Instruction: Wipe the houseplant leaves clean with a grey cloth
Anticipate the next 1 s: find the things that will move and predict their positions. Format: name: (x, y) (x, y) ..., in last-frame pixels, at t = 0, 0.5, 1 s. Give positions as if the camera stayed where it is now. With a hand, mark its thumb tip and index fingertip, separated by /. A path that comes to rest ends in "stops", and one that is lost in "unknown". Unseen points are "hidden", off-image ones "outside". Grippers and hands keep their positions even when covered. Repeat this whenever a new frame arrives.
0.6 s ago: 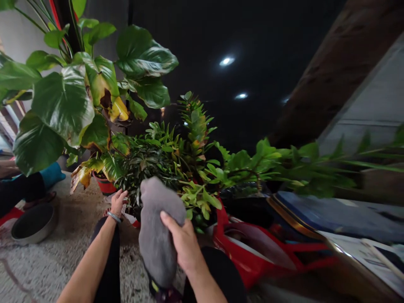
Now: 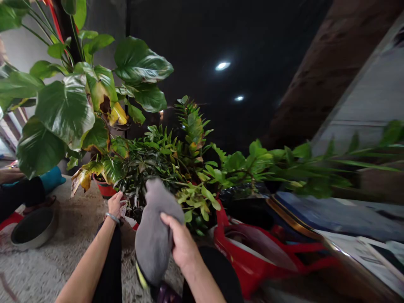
grey cloth: (156, 229) (147, 242) (155, 241)
right hand: (162, 214)/(160, 212) (150, 224)/(152, 222) (159, 224)/(159, 225)

